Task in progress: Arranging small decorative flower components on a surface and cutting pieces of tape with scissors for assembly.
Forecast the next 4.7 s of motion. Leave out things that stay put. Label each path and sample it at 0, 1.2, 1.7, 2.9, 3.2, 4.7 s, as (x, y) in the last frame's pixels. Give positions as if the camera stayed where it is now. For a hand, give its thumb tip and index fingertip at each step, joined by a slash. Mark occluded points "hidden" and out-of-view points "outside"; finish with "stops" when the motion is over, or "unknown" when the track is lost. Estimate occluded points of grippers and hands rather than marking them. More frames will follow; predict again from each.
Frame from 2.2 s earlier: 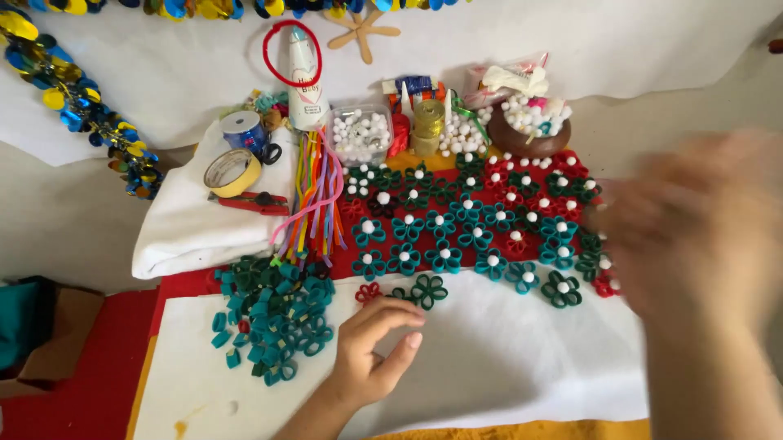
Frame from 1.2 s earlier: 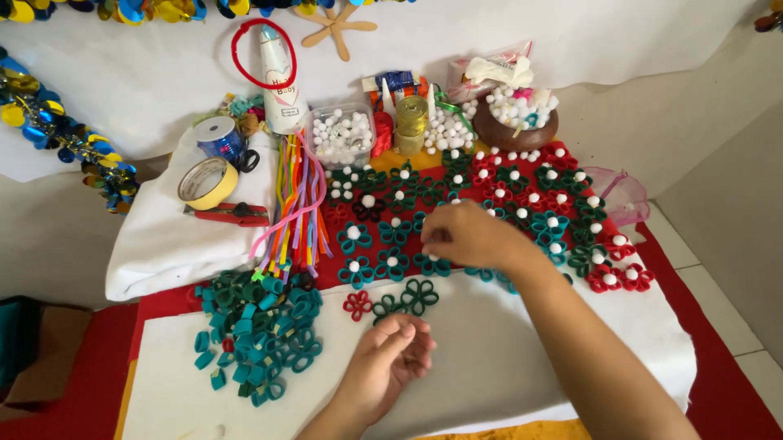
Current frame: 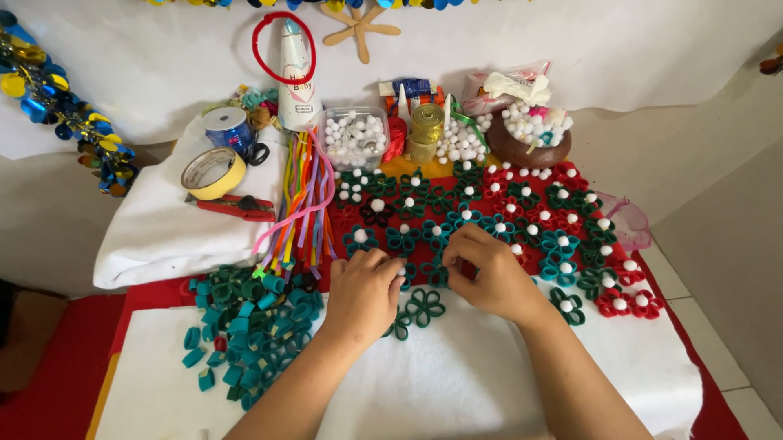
white pom-pom: (401, 271) hidden (422, 302) (409, 320) (393, 278) hidden
white pom-pom: hidden (481, 240) (429, 298) (428, 309) (404, 273) hidden
left hand: (400, 278)/(404, 265) (423, 287)/(436, 276) (424, 284)/(443, 282) (418, 281)/(444, 286) (404, 252)/(408, 255) (366, 270)/(372, 261)
right hand: (452, 269)/(442, 267) (481, 246)/(470, 239) (438, 297)/(429, 273) (431, 309)/(418, 296) (461, 259)/(458, 252) (459, 257)/(460, 267)

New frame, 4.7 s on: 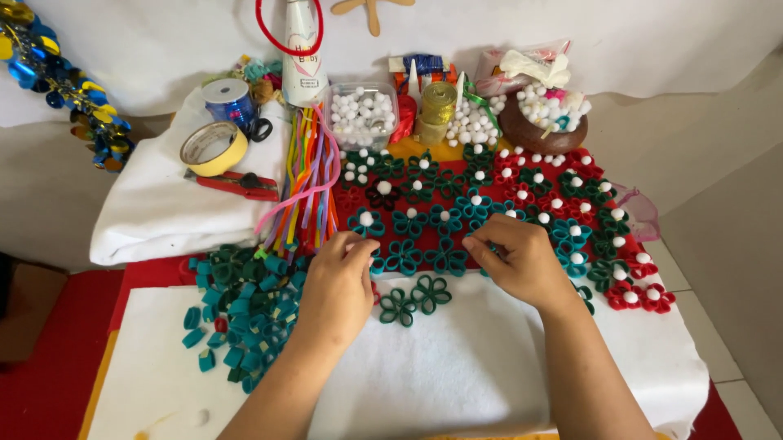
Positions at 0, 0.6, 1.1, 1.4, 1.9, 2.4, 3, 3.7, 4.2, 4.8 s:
left hand: (370, 255)/(377, 246) (370, 263)/(370, 251) (371, 263)/(376, 253) (381, 252)/(385, 247) (378, 245)/(388, 249) (384, 245)/(393, 252) (379, 239)/(389, 248) (367, 133)/(378, 123) (403, 218)/(414, 196) (431, 339)/(423, 321)
right hand: (466, 245)/(467, 255) (476, 235)/(474, 245) (476, 233)/(475, 245) (475, 232)/(473, 243) (473, 232)/(473, 238) (470, 228)/(463, 224) (446, 215)/(448, 217) (457, 264)/(455, 258) (450, 300)/(444, 288) (450, 304)/(441, 296)

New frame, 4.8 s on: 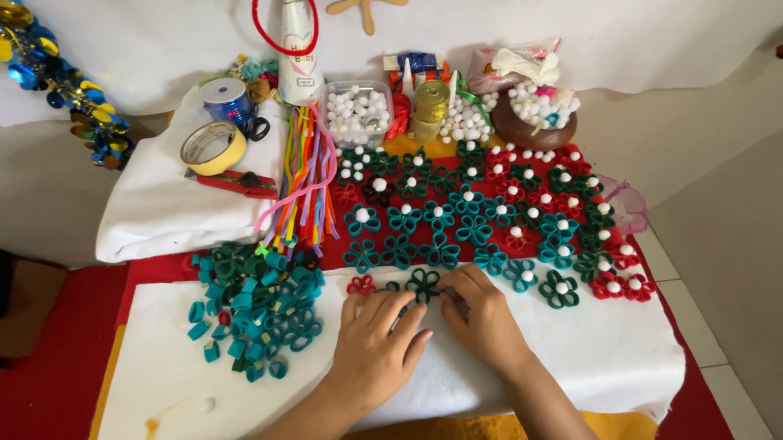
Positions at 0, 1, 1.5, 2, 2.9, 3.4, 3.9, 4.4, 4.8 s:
dark green felt flower: (422, 285) (426, 284) (445, 325) stops
left hand: (428, 328)/(421, 311) (421, 296)/(411, 297) (436, 332)/(427, 337) (438, 354)/(426, 337) (437, 348)/(435, 319) (435, 356)/(436, 347) (432, 344)/(432, 347) (436, 346)/(434, 344) (425, 345)/(423, 332)
right hand: (446, 295)/(438, 288) (438, 287)/(437, 281) (462, 329)/(450, 324) (464, 331)/(452, 324) (465, 331)/(446, 310) (468, 345)/(460, 343) (458, 345)/(454, 338) (458, 346)/(453, 336) (486, 324)/(472, 318)

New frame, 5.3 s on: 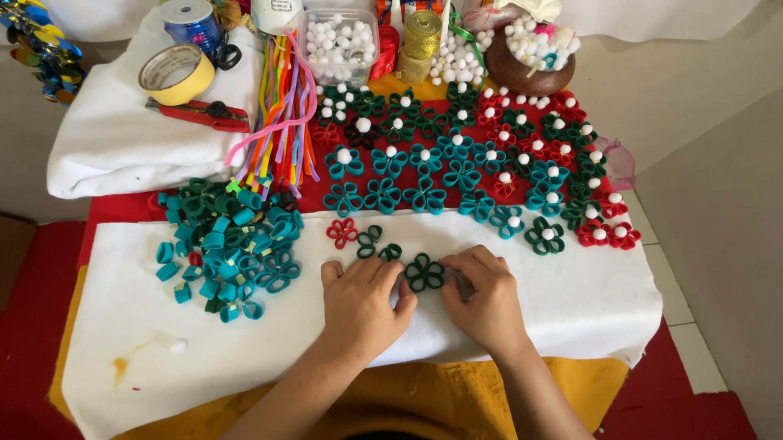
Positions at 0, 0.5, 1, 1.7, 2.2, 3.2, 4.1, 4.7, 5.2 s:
left hand: (398, 284)/(401, 268) (399, 284)/(402, 270) (412, 292)/(400, 292) (415, 294)/(402, 292) (415, 292)/(403, 291) (376, 80)/(366, 92) (318, 74)/(333, 64) (318, 57)/(329, 44) (344, 228)/(352, 228)
right hand: (454, 278)/(442, 266) (448, 280)/(436, 253) (426, 295)/(421, 256) (435, 297)/(425, 252) (434, 293)/(425, 256) (434, 284)/(431, 255) (434, 285)/(429, 260) (434, 284)/(430, 263) (445, 275)/(448, 244)

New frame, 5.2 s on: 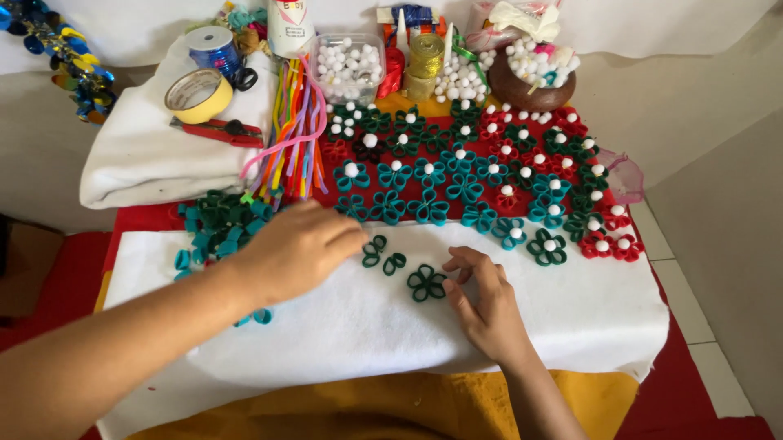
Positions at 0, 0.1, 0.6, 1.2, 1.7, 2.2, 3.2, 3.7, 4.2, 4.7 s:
dark green felt flower: (426, 282) (426, 282) (426, 282) (426, 282) (426, 281) (426, 280) (427, 252) stops
white pom-pom: hidden (364, 274) hidden hidden (425, 279) (427, 280) (428, 250) stops
left hand: (351, 237)/(358, 237) (364, 270)/(370, 266) (397, 292)/(410, 287) (428, 285)/(426, 279) (423, 302)/(425, 270) (417, 296)/(420, 267) (409, 250)/(406, 240) (237, 63)/(217, 45) (207, 24)/(174, 6) (228, 45)/(195, 27)
right hand: (447, 284)/(451, 254) (448, 283)/(451, 255) (453, 280)/(455, 260) (452, 282)/(452, 263) (437, 301)/(425, 256) (435, 296)/(418, 256) (444, 268)/(441, 235) (460, 251)/(459, 244) (457, 250)/(456, 244) (477, 245)/(471, 243)

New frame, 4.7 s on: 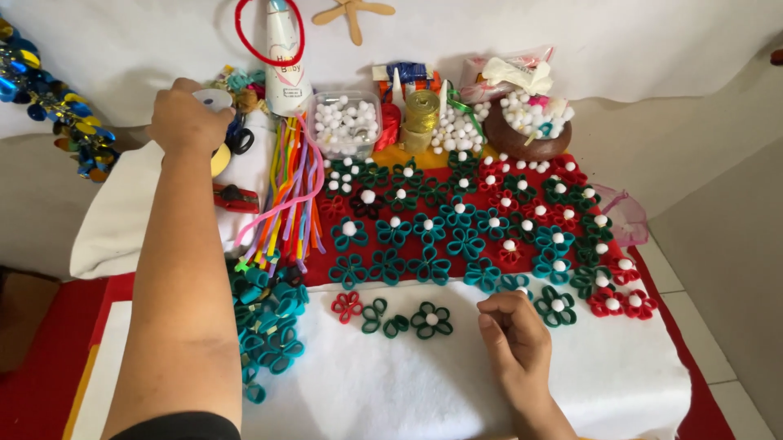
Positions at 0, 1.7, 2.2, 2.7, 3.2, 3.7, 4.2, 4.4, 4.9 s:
blue ribbon spool: (217, 110) (510, 342) (514, 345) (514, 345) (514, 345) (512, 339) (525, 330) stops
yellow tape roll: (217, 156) (217, 156) (217, 156) (217, 156) (197, 160) (144, 112) (260, 286) (346, 402) (404, 400)
black-handled scissors: (239, 142) (239, 142) (239, 142) (239, 142) (239, 142) (216, 111) (351, 281) (429, 400) (474, 394)
right hand: (486, 317)/(480, 313) (499, 373)/(520, 312) (503, 376)/(536, 320) (508, 383)/(540, 324) (516, 382)/(546, 326) (488, 356)/(495, 331) (498, 377)/(505, 367) (433, 439)/(429, 420) (466, 421)/(473, 423)

